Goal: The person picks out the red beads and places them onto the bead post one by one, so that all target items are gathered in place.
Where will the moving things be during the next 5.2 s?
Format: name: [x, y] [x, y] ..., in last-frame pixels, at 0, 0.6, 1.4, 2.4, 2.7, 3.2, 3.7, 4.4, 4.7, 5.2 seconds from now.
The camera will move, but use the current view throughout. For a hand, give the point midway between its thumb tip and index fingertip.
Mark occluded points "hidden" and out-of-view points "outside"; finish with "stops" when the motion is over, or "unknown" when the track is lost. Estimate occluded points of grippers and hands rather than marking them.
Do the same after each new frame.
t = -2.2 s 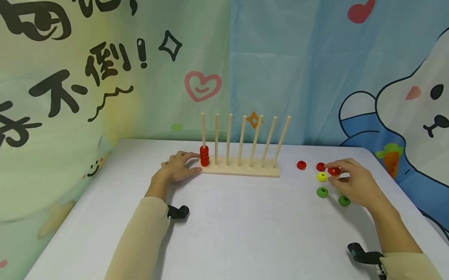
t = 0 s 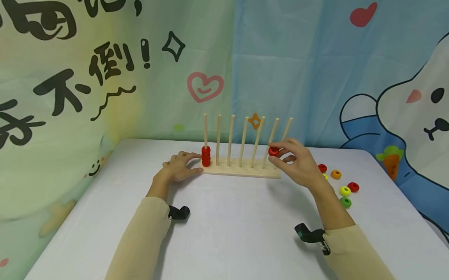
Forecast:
red wooden bead: [274, 152] [264, 149] [247, 144] [233, 135] [228, 132] [217, 127] [210, 119] [207, 114] [206, 128] [206, 145]
right hand: [274, 152] [264, 149] [247, 146] [235, 136] [230, 134] [220, 129] [213, 121] [210, 115] stops

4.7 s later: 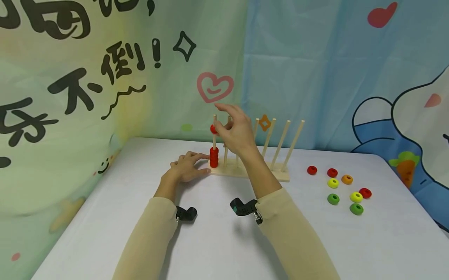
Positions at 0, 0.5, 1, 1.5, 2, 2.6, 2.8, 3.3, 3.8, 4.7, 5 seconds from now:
red wooden bead: [214, 129] [214, 146] stops
right hand: [220, 114] [220, 117] [228, 132] [249, 147] [274, 156] [305, 162] [316, 163] [334, 170] [350, 168] [368, 181] [368, 184]

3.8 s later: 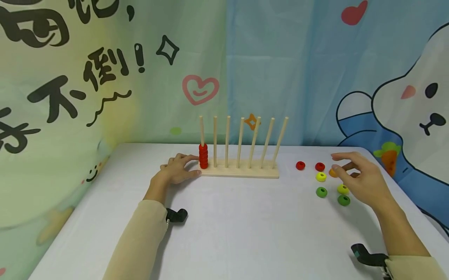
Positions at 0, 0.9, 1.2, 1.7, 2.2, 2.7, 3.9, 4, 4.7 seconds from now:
red wooden bead: [350, 184] [350, 184] [350, 184] [350, 184] [353, 186] [356, 191] [358, 185] [355, 184] [339, 180]
right hand: [333, 161] [352, 173] [353, 176] [351, 181] [352, 187] [353, 190] [350, 182] [349, 182] [336, 177]

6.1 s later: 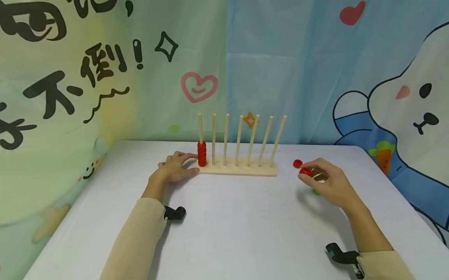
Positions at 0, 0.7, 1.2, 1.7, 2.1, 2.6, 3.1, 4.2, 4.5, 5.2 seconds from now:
red wooden bead: [305, 173] [291, 169] [275, 165] [262, 161] [254, 158] [240, 149] [228, 142] [212, 127] [209, 122] [204, 114]
right hand: [304, 172] [289, 167] [273, 163] [261, 160] [253, 157] [240, 150] [228, 144] [217, 129] [213, 124] [207, 114]

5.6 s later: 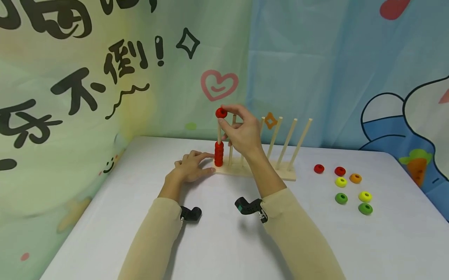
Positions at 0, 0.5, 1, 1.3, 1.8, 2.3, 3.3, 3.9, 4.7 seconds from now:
red wooden bead: [221, 113] [219, 140] stops
right hand: [226, 115] [226, 118] [233, 133] [237, 142] [252, 148] [264, 153] [293, 161] [303, 161] [314, 158]

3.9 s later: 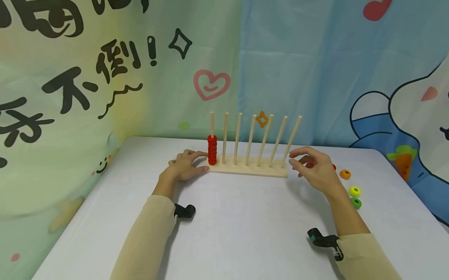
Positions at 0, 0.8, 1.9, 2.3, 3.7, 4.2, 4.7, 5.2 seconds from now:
red wooden bead: [310, 166] [310, 166] [310, 166] [310, 166] [307, 171] [306, 168] [300, 164] [289, 161]
right hand: [294, 158] [305, 155] [309, 155] [304, 162] [304, 170] [302, 167] [297, 164] [285, 162]

